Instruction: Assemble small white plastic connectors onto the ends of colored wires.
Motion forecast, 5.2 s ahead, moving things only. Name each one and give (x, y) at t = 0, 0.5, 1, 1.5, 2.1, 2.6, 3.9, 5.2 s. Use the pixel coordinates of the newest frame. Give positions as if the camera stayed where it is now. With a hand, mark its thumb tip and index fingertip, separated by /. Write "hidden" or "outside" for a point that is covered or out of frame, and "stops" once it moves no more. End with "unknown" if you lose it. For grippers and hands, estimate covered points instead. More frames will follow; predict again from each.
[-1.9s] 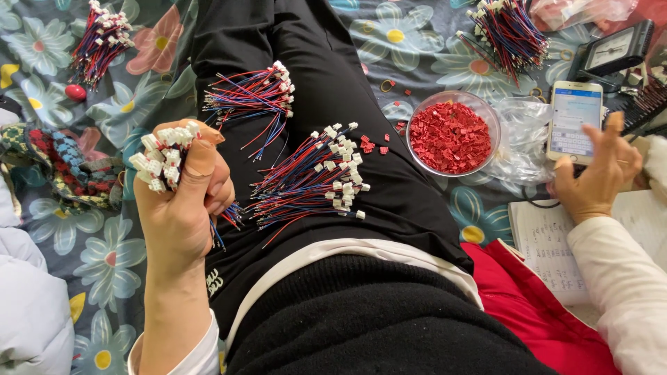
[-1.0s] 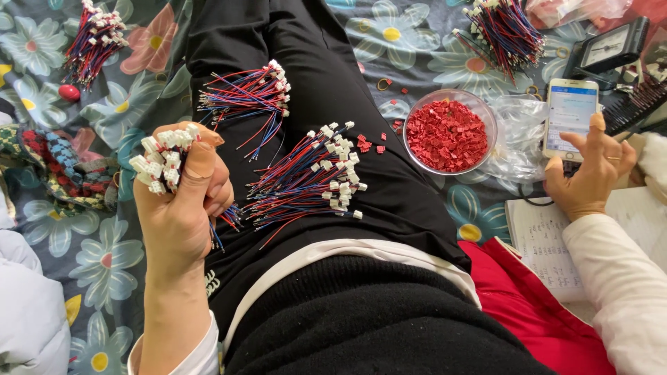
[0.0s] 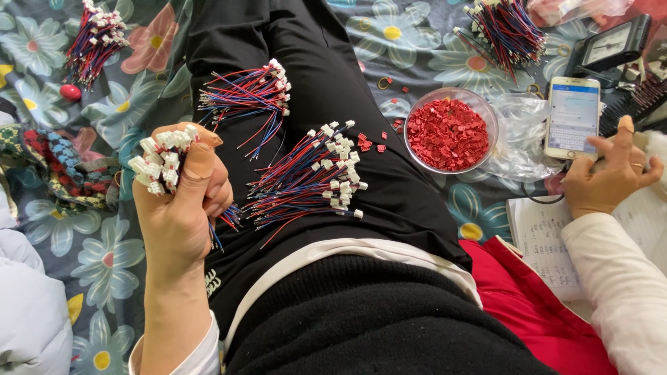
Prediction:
right hand: (588, 162)/(626, 120) (568, 159)/(610, 109) (562, 162)/(596, 112) (577, 163)/(627, 114) (575, 163)/(616, 115) (560, 158)/(587, 109) (581, 162)/(628, 113) (578, 160)/(628, 110)

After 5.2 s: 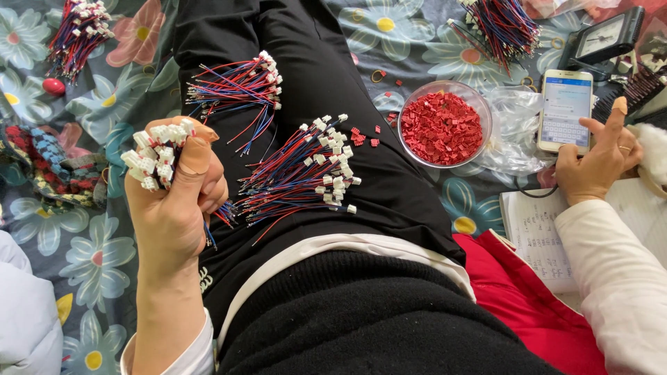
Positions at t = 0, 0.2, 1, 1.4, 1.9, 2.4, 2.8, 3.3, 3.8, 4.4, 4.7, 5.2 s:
right hand: (572, 152)/(622, 102) (575, 154)/(621, 107) (577, 153)/(624, 108) (562, 149)/(595, 100) (570, 151)/(613, 103) (565, 151)/(609, 101) (570, 155)/(610, 107) (551, 156)/(572, 109) (570, 153)/(617, 104) (574, 151)/(619, 104) (575, 152)/(631, 101) (575, 155)/(625, 106)

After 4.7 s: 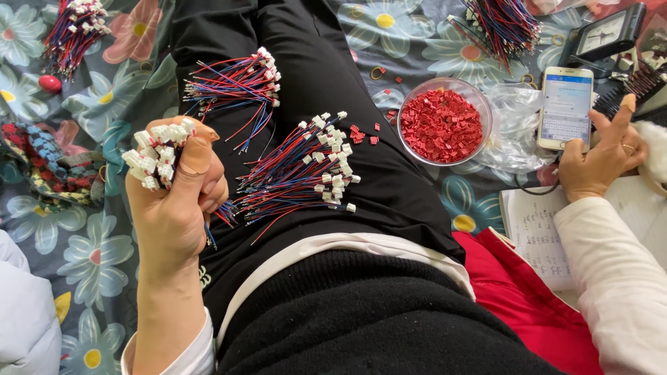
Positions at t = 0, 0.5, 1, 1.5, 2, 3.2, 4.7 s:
right hand: (575, 150)/(631, 99) (575, 153)/(626, 104) (571, 149)/(628, 100) (574, 155)/(624, 108) (582, 161)/(629, 115) (559, 165)/(586, 119) (549, 159)/(585, 108)

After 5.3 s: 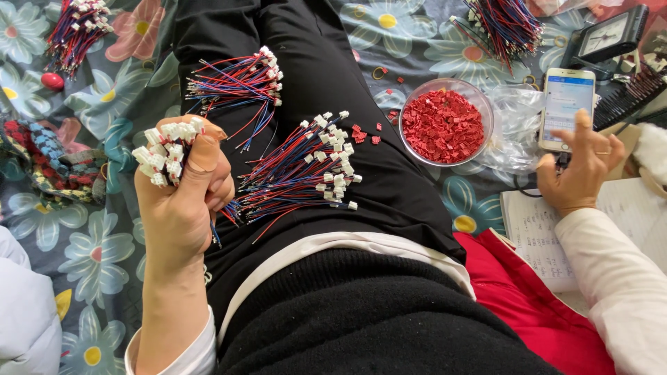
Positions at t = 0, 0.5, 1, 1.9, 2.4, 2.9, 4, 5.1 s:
right hand: (552, 159)/(580, 113) (551, 152)/(585, 103) (576, 155)/(635, 106) (573, 160)/(622, 111) (564, 154)/(602, 105) (554, 152)/(592, 102) (567, 153)/(611, 104) (583, 157)/(631, 115)

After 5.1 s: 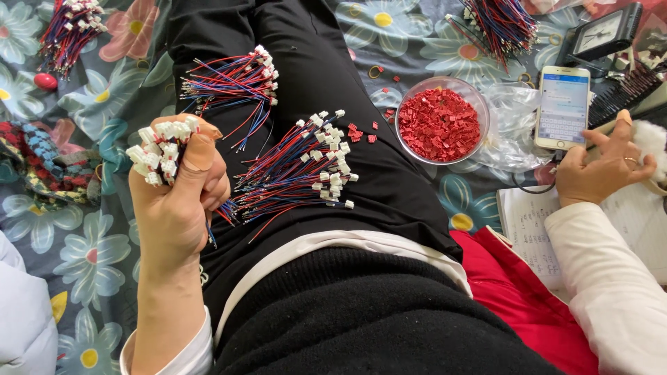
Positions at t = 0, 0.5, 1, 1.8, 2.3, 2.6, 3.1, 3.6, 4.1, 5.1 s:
right hand: (578, 156)/(625, 114) (573, 157)/(611, 111) (560, 158)/(585, 112) (569, 156)/(600, 113) (553, 156)/(581, 108) (565, 153)/(607, 104) (562, 151)/(605, 101) (562, 154)/(600, 108) (563, 153)/(600, 106) (559, 149)/(602, 101)

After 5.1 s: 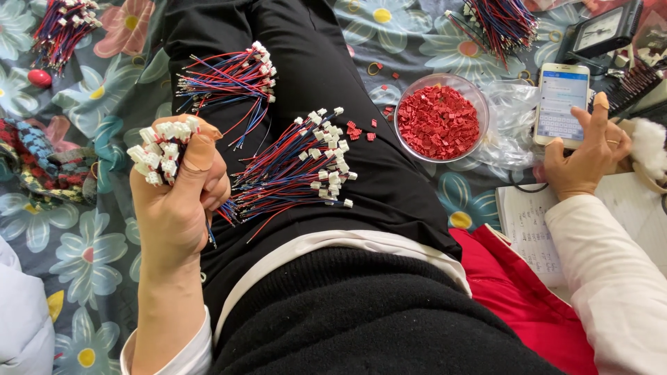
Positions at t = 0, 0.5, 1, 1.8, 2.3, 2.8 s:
right hand: (558, 146)/(601, 98) (557, 144)/(600, 97) (559, 144)/(596, 98) (555, 144)/(591, 95) (563, 142)/(613, 96) (565, 142)/(616, 97)

